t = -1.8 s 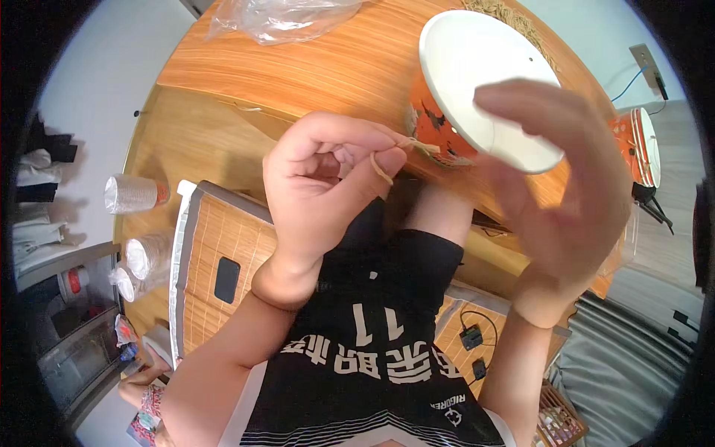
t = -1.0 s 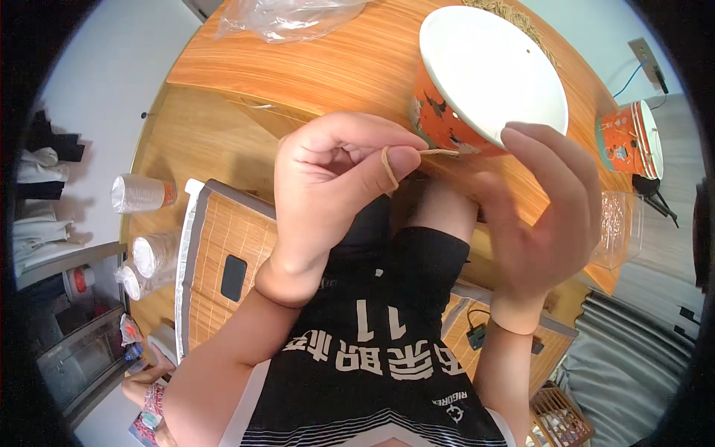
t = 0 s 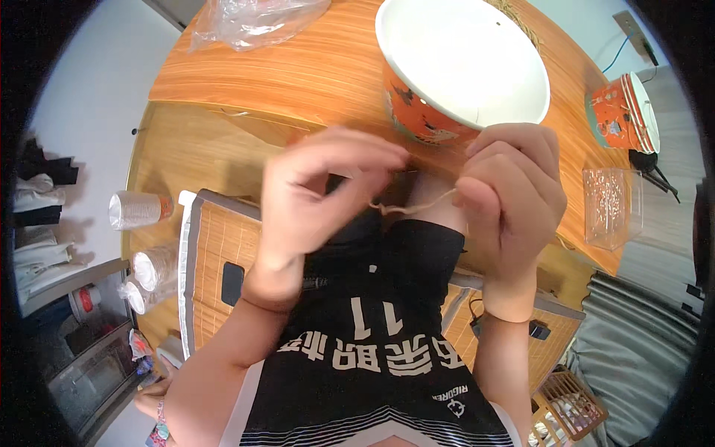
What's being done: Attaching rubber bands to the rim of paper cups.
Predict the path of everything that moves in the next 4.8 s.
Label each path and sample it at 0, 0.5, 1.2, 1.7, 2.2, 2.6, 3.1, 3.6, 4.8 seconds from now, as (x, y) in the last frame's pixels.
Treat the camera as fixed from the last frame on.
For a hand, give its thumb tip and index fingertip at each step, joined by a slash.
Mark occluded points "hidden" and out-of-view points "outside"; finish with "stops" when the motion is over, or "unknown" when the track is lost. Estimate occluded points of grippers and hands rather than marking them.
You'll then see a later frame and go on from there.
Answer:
tan string: (419, 207) (435, 174) (454, 201) (484, 233) (455, 197) (456, 212) (388, 198) (424, 194) (449, 225)
left hand: (376, 174)/(392, 157) (441, 184)/(446, 170) (439, 206)/(445, 191) (457, 229)/(471, 228) (435, 199)/(440, 188) (426, 205)/(435, 200) (366, 187)/(370, 177) (402, 196)/(404, 183) (430, 224)/(434, 216)
right hand: (435, 175)/(473, 185) (441, 181)/(492, 180) (479, 216)/(474, 192) (486, 214)/(488, 227) (459, 202)/(480, 191) (444, 222)/(468, 209) outside/(448, 415) outside (448, 235)/(463, 220)

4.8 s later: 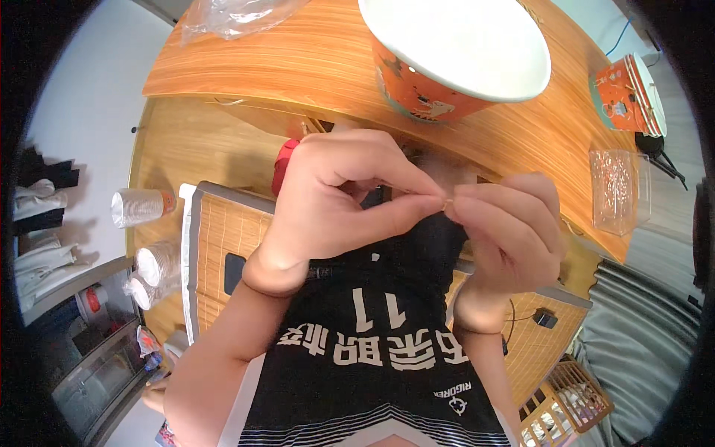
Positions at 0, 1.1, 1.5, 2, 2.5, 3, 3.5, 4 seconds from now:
large orange paper cup with white interior: (450, 54) (450, 54) (450, 54) (443, 35) (447, 39) (442, 44) (459, 53) (460, 60)
tan string: (446, 202) (371, 101) (398, 87) (403, 80) (410, 104) (415, 103) (446, 120) (442, 111)
left hand: (426, 202)/(429, 192) (379, 102)/(372, 91) (390, 97)/(383, 89) (408, 88)/(397, 79) (424, 103)/(412, 91) (420, 109)/(410, 97) (429, 134)/(423, 121) (429, 140)/(423, 119)
right hand: (446, 213)/(461, 195) (558, 74)/(524, 77) (460, 37)/(449, 40) (463, 79)/(435, 68) (471, 82)/(441, 68) (441, 70)/(435, 65) (463, 139)/(474, 135) (421, 144)/(435, 138)

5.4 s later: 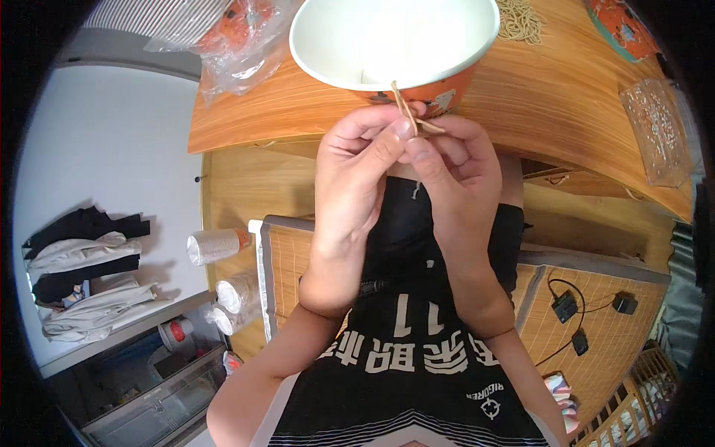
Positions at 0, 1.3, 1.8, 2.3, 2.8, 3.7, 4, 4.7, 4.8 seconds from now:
large orange paper cup with white interior: (394, 45) (395, 42) (391, 38) (387, 38) (394, 40) (349, 63) (354, 62) (359, 55) (359, 55)
tan string: (411, 118) (407, 115) (401, 114) (406, 103) (409, 118) (394, 135) stops
left hand: (396, 124)/(406, 111) (406, 139)/(394, 115) (391, 137)/(377, 125) (402, 125)/(386, 106) (404, 157)/(404, 149) (374, 152)/(340, 149) (375, 137)/(371, 118) (343, 147)/(335, 112) (344, 149)/(334, 113)
right hand: (411, 144)/(424, 125) (418, 139)/(429, 124) (413, 126)/(424, 110) (412, 124)/(428, 110) (415, 108)/(399, 114) (402, 140)/(395, 129) (395, 143)/(397, 128) (399, 135)/(396, 122) (398, 135)/(393, 117)

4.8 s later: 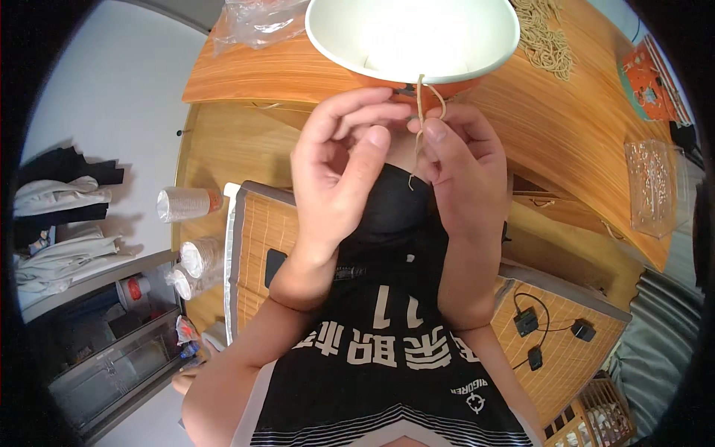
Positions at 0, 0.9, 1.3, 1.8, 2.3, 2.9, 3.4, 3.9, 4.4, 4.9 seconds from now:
large orange paper cup with white interior: (412, 39) (412, 48) (413, 48) (410, 45) (418, 42) (398, 41) (405, 50) (398, 50) stops
tan string: (421, 126) (426, 108) (427, 124) (433, 113) (445, 109) (427, 100) (437, 114) (437, 104) (437, 105) (440, 100)
left hand: (376, 125)/(376, 87) (393, 111)/(384, 99) (406, 114)/(409, 101) (434, 133)/(416, 100) (432, 131)/(433, 111) (426, 126)/(426, 110) (425, 134)/(418, 114) (431, 133)/(422, 112) (426, 125)/(420, 110) (428, 123)/(425, 108)
right hand: (429, 126)/(426, 108) (450, 143)/(440, 125) (424, 152)/(423, 133) (427, 145)/(453, 121) (454, 135)/(453, 116) (433, 105)/(429, 96) (455, 127)/(440, 105) (456, 115)/(431, 95) (460, 112)/(438, 88) (463, 116)/(451, 96)

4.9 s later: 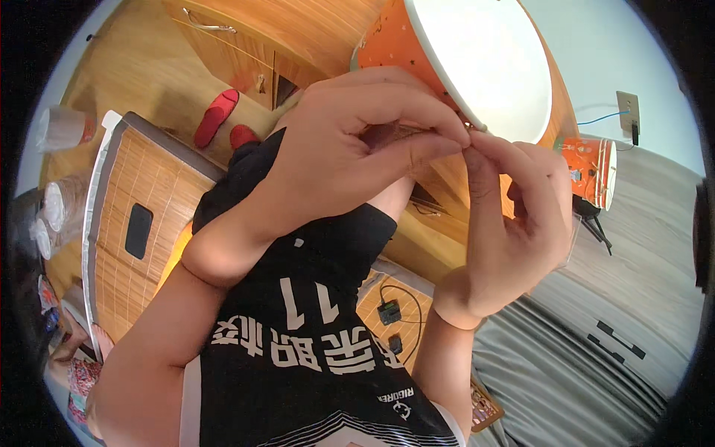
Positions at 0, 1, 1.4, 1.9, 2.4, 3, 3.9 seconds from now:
large orange paper cup with white interior: (460, 67) (457, 67) (463, 68) (469, 78) (468, 86) (463, 81) (469, 77)
tan string: (468, 134) (491, 141) (485, 141) (473, 132) (441, 133) (434, 135) (418, 146)
left hand: (444, 147)/(452, 133) (444, 138)/(467, 132) (438, 132)/(466, 125) (427, 125)/(456, 123) (416, 137)/(426, 123) (401, 130)/(405, 119) (411, 133)/(414, 130)
right hand: (473, 156)/(484, 140) (498, 156)/(489, 135) (499, 158)/(487, 134) (456, 158)/(470, 130) (442, 146)/(464, 128) (441, 157)/(437, 146) (413, 179)/(420, 139)

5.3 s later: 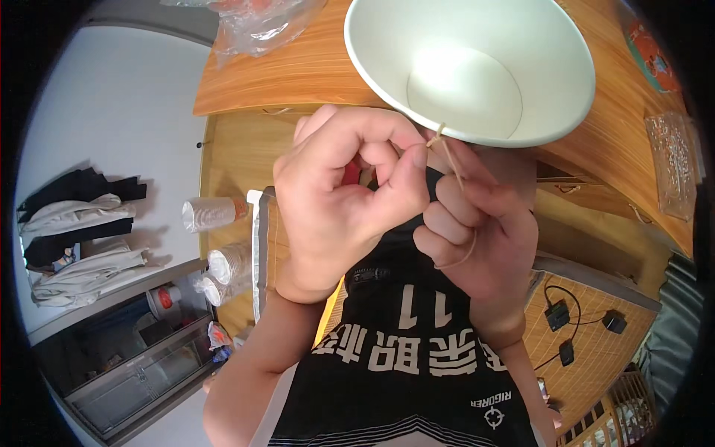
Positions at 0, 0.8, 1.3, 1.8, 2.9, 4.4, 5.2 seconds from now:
large orange paper cup with white interior: (468, 67) (478, 69) (483, 57) (481, 60) (481, 66) (459, 33) (447, 16)
tan string: (456, 173) (451, 161) (454, 167) (445, 140) (448, 145) (539, 35) hidden
left hand: (416, 157)/(405, 147) (419, 154)/(410, 145) (406, 133)/(402, 117) (446, 165)/(429, 138) (456, 171)/(444, 149) (394, 125)/(365, 34) outside
right hand: (473, 175)/(415, 122) (450, 179)/(424, 133) (473, 186)/(428, 141) (438, 185)/(437, 168) (428, 199)/(433, 183) unknown

